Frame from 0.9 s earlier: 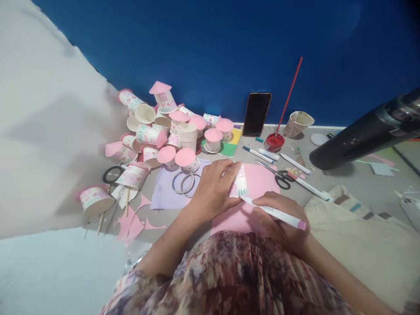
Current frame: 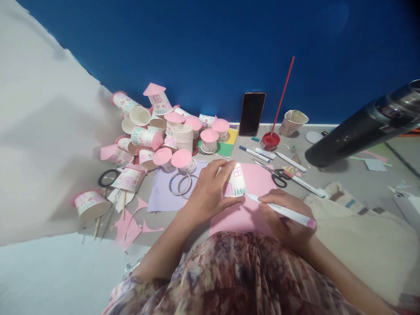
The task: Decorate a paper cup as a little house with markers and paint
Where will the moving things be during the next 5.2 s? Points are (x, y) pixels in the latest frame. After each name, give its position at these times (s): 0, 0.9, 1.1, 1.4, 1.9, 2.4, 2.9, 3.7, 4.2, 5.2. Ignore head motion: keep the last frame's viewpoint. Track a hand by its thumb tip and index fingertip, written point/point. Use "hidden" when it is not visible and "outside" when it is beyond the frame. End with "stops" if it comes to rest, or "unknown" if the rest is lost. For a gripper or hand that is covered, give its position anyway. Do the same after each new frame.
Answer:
white marker with pink end: (282, 210) (280, 212) (288, 214) (292, 214) (296, 214) (294, 213) (295, 214) (299, 210) (302, 209) (294, 207)
left hand: (246, 199)/(238, 162) (244, 199)/(241, 165) (244, 202)/(239, 167) (240, 199)/(237, 168) (240, 200)/(233, 168) (240, 201)/(230, 168) (238, 203)/(232, 170) (239, 205)/(231, 169) (240, 206)/(231, 169) (237, 203)/(226, 170)
right hand: (263, 202)/(257, 207) (260, 204)/(255, 209) (269, 204)/(261, 210) (272, 205)/(265, 212) (274, 204)/(268, 210) (273, 205)/(269, 211) (272, 206)/(269, 215) (276, 203)/(273, 209) (279, 201)/(276, 211) (274, 202)/(270, 206)

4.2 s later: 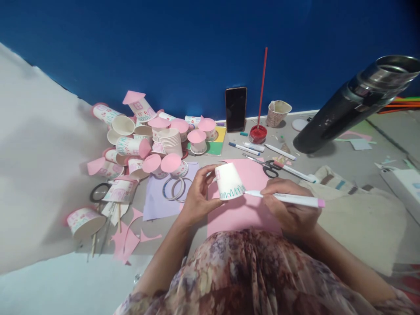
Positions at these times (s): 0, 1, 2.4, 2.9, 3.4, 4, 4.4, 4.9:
white marker with pink end: (286, 199) (279, 197) (292, 190) (256, 183) (283, 195) (269, 201) (278, 199) (283, 195)
left hand: (232, 203)/(218, 168) (228, 201)/(214, 169) (228, 204)/(214, 169) (229, 218)/(224, 169) (226, 201)/(219, 170) (227, 202)/(221, 172) (228, 203)/(219, 171) (230, 206)/(218, 174)
right hand: (265, 194)/(263, 203) (261, 195)/(256, 200) (269, 187)/(263, 185) (238, 205)/(239, 172) (263, 197)/(254, 192) (253, 201)/(250, 204) (260, 198)/(258, 203) (263, 195)/(262, 201)

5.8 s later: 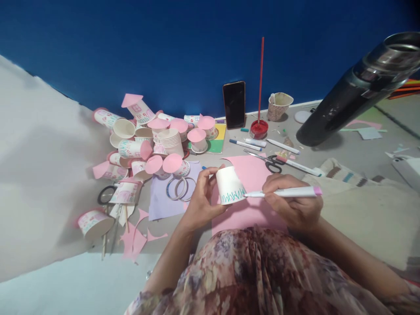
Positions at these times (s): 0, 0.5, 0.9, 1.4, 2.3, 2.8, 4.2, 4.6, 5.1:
white paper cup with house drawing: (230, 186) (230, 186) (228, 185) (229, 185) (229, 185) (228, 186) (212, 164) (230, 161) (228, 169)
white marker with pink end: (285, 192) (285, 191) (289, 188) (286, 189) (285, 189) (282, 190) (259, 170) (276, 166) (278, 162)
blue marker cap: (204, 168) (204, 168) (204, 168) (204, 168) (204, 168) (204, 168) (204, 168) (204, 168) (212, 176)
left hand: (234, 204)/(219, 173) (234, 205)/(218, 173) (233, 206)/(217, 173) (235, 206)/(217, 173) (234, 207)/(216, 173) (235, 208)/(216, 174) (220, 176)/(203, 153) (239, 174)/(239, 156) (201, 172)/(210, 168)
right hand: (264, 193)/(262, 200) (266, 191)/(264, 199) (269, 189)/(268, 197) (266, 189)/(266, 198) (265, 191)/(265, 198) (262, 191)/(262, 199) (251, 175)/(249, 160) (267, 166)/(262, 155) (269, 161)/(267, 161)

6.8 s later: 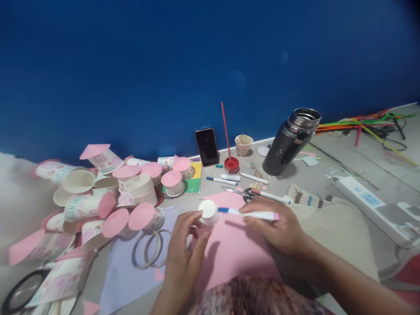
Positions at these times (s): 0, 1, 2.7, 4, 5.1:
white paper cup with house drawing: (208, 212) (207, 204) (208, 205) (208, 205) (199, 210)
white marker with pink end: (253, 214) (261, 178) hidden hidden hidden
long red paintbrush: (226, 131) (226, 131) hidden (264, 149) (250, 176)
left hand: (203, 229)/(204, 218) (201, 217)/(206, 194) (199, 216)/(205, 197) (199, 216)/(205, 197) (204, 223)/(187, 194)
right hand: (243, 214)/(237, 214) (254, 178)/(249, 177) unknown

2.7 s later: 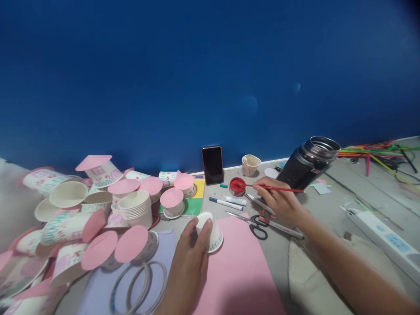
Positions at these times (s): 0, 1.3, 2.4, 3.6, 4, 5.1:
white paper cup with house drawing: (209, 232) (209, 232) (199, 241) (209, 240) (209, 242) (214, 246)
long red paintbrush: hidden (280, 177) (278, 219) hidden (272, 218) (272, 252)
left hand: (199, 247)/(208, 223) (199, 246)/(209, 223) (205, 258)/(190, 221) (209, 271)/(193, 229) (208, 270)/(195, 229) (211, 279)/(201, 232)

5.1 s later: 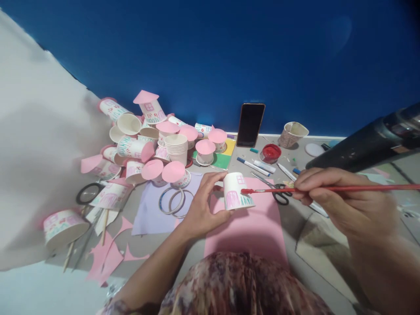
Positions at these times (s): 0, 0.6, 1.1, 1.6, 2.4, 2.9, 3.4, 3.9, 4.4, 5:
long red paintbrush: (331, 189) (334, 190) (336, 190) (338, 189) (340, 190) (341, 189) (341, 186) (343, 188) (345, 189) (348, 192)
left hand: (232, 210)/(230, 176) (233, 212)/(231, 177) (233, 213)/(232, 178) (234, 214)/(232, 177) (235, 217)/(234, 179) (234, 216)/(235, 179) (234, 217)/(232, 179) (237, 218)/(232, 179) stops
right hand: (305, 189)/(300, 192) (307, 191)/(302, 194) (306, 190)/(300, 193) (307, 190)/(302, 193) (311, 190)/(306, 194) (308, 191)/(303, 195) (311, 186)/(306, 189) (316, 188)/(312, 192) (321, 188)/(319, 192) (324, 194)/(319, 198)

